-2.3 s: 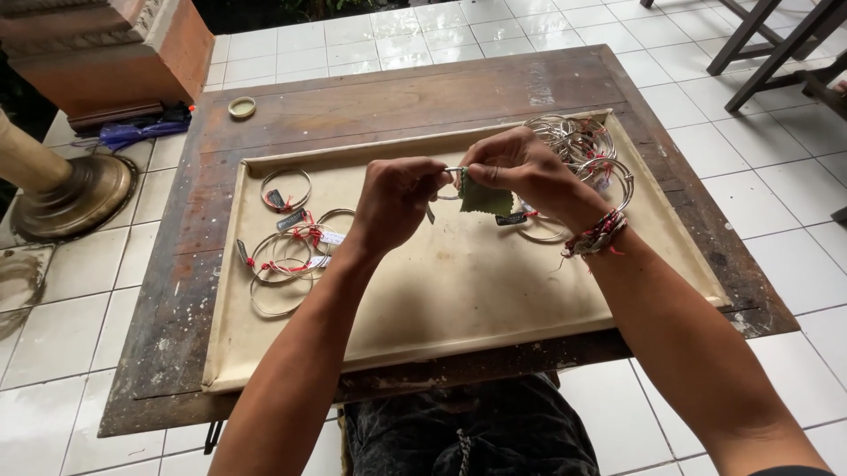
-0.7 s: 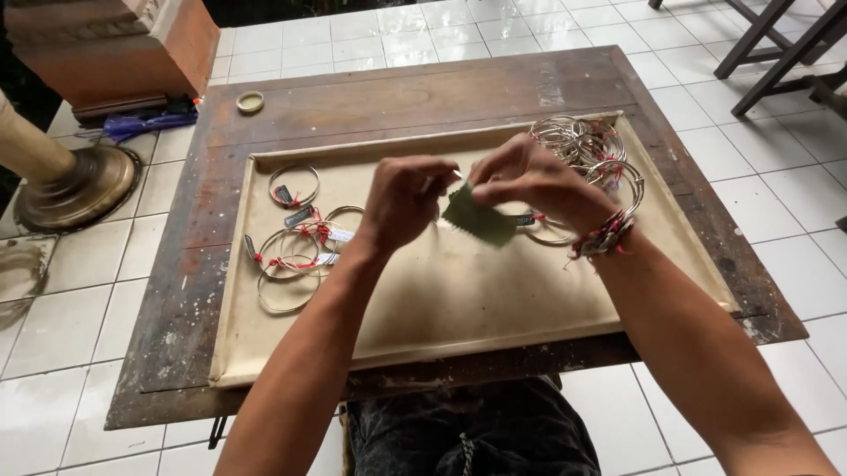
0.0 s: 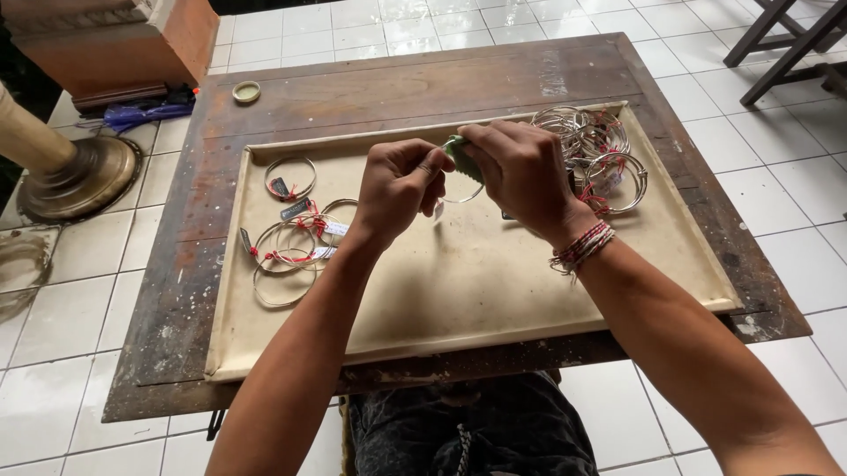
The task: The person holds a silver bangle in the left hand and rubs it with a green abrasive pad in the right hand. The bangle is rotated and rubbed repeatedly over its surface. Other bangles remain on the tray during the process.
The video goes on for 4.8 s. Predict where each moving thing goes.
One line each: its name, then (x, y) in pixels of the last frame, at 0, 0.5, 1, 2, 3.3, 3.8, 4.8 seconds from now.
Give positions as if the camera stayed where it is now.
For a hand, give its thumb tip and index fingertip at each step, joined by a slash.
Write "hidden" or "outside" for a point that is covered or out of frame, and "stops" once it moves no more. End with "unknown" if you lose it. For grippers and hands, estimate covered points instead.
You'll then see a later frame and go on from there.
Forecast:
silver bangle with red string and tag: (458, 177) (462, 179) (458, 180) (458, 176) (458, 159) (463, 179) (466, 156)
left hand: (440, 153)/(455, 167) (446, 150)/(462, 166) (450, 155)/(465, 167) (461, 166)/(469, 183) (450, 161)/(464, 167) (455, 164)/(469, 178) (454, 163)/(471, 173)

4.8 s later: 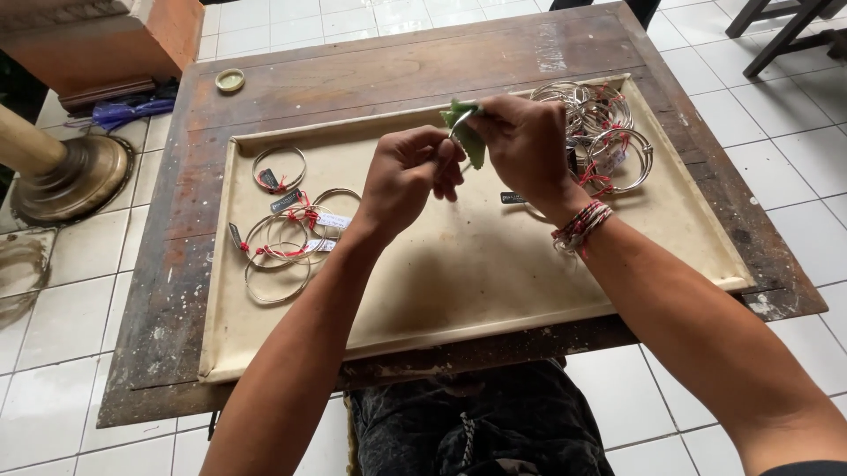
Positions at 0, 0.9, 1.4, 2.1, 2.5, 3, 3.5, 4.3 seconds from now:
silver bangle with red string and tag: (462, 139) (459, 147) (459, 150) (432, 134) (446, 144) (446, 145) (442, 160) (449, 144)
green abrasive pad: (466, 131) (467, 133) (463, 131) (455, 131) (470, 139) (477, 131) (468, 163) (469, 139)
left hand: (450, 146)/(468, 156) (448, 154)/(468, 155) (451, 156)/(468, 163) (408, 123)/(424, 125) (432, 135)/(435, 135) (428, 122)/(440, 128) (444, 157)/(454, 168) (438, 143)/(454, 142)
right hand: (467, 114)/(463, 116) (471, 118)/(464, 116) (470, 115)/(459, 113) (467, 121)/(461, 125) (478, 128)/(474, 138) (484, 121)/(477, 125) (457, 153)/(455, 162) (473, 133)/(467, 141)

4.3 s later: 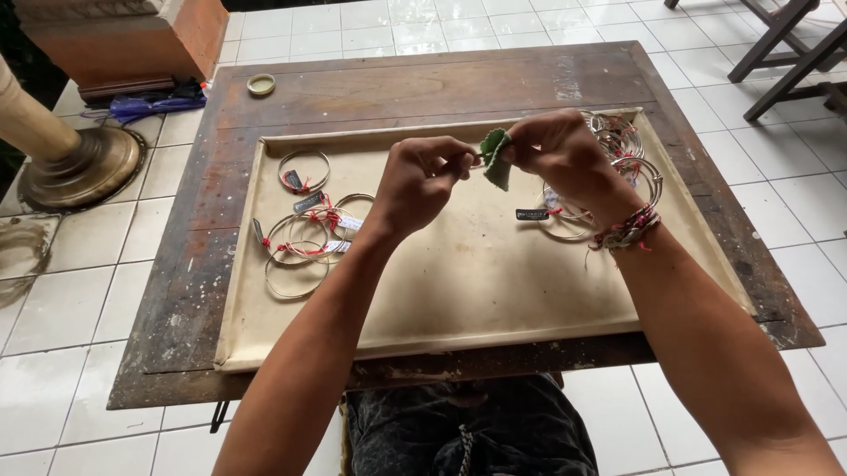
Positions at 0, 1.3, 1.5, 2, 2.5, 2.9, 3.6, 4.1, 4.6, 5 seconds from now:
silver bangle with red string and tag: (475, 160) (476, 157) (469, 164) (469, 170) (471, 174) (468, 173) (468, 178) (470, 172) (469, 174) (464, 167)
green abrasive pad: (495, 157) (498, 158) (488, 171) (485, 179) (488, 180) (484, 180) (483, 184) (485, 180) (485, 185) (482, 170)
left hand: (464, 158)/(480, 159) (458, 164)/(472, 159) (463, 165)/(473, 166) (465, 172)/(475, 176) (465, 172)/(478, 181) (458, 171)/(469, 183) (457, 180)/(466, 190) (456, 177)/(469, 182) (456, 183)/(469, 188) (455, 171)/(462, 187)
right hand: (499, 152)/(493, 159) (497, 153)/(495, 160) (493, 165)/(489, 170) (489, 172)/(482, 178) (483, 176)/(476, 180) (482, 178)/(473, 180) (480, 182)/(473, 185) (482, 176)/(465, 176) (487, 176)/(474, 182) (478, 160)/(473, 163)

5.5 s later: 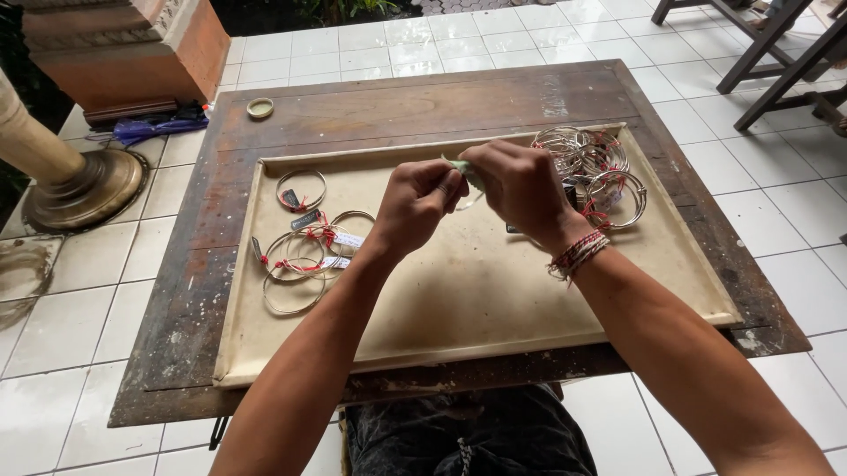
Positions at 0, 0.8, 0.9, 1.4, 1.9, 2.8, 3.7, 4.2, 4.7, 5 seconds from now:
silver bangle with red string and tag: (463, 186) (477, 169) (476, 161) (464, 182) (468, 177) (472, 176) (464, 179) (472, 170) (471, 179) (472, 179)
green abrasive pad: (462, 168) (465, 150) (471, 148) (467, 167) (464, 165) (474, 173) (462, 164) (463, 153) (468, 172) (477, 167)
left hand: (457, 171)/(462, 199) (469, 177)/(482, 180) (467, 176)/(481, 171) (470, 175)/(477, 182) (471, 179)/(474, 195) (471, 175)/(480, 185) (468, 174)/(476, 196) (469, 181)/(484, 182) (478, 195)/(482, 189) (465, 187)/(478, 189)
right hand: (467, 160)/(461, 163) (471, 153)/(457, 164) (472, 147)/(462, 164) (474, 159)/(470, 159) (476, 154)/(464, 156) (485, 160)/(477, 166) (472, 156)/(455, 154) (469, 157)/(461, 175) (482, 161)/(470, 164) (485, 146)/(475, 150)

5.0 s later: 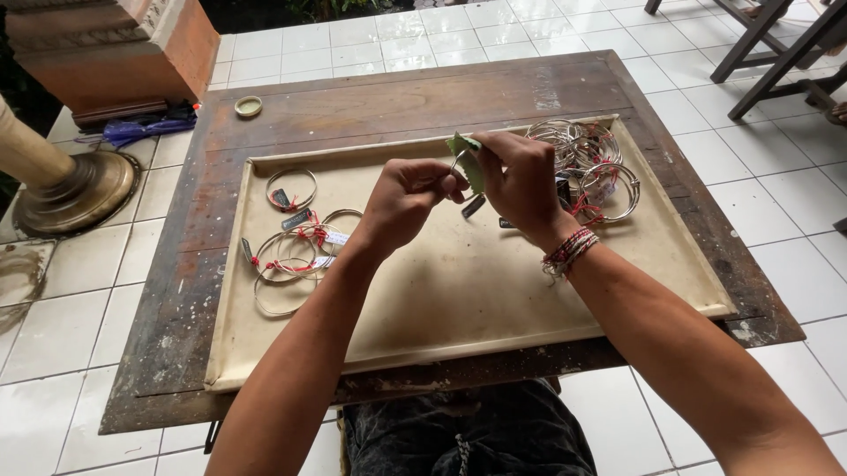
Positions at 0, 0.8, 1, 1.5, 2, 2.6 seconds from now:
silver bangle with red string and tag: (462, 173) (468, 169) (459, 174) (463, 172) (459, 162) (449, 187)
green abrasive pad: (467, 160) (469, 166) (461, 169) (452, 155) (447, 159) (452, 174)
left hand: (455, 181)/(468, 183) (460, 168)/(468, 163) (463, 177)/(471, 180) (460, 176)/(469, 187) (463, 175)/(475, 170) (449, 165)/(455, 184)
right hand: (474, 139)/(464, 143) (478, 149)/(468, 157) (469, 155)/(458, 158) (466, 151)/(454, 153) (457, 156)/(449, 171) (449, 156)/(438, 157)

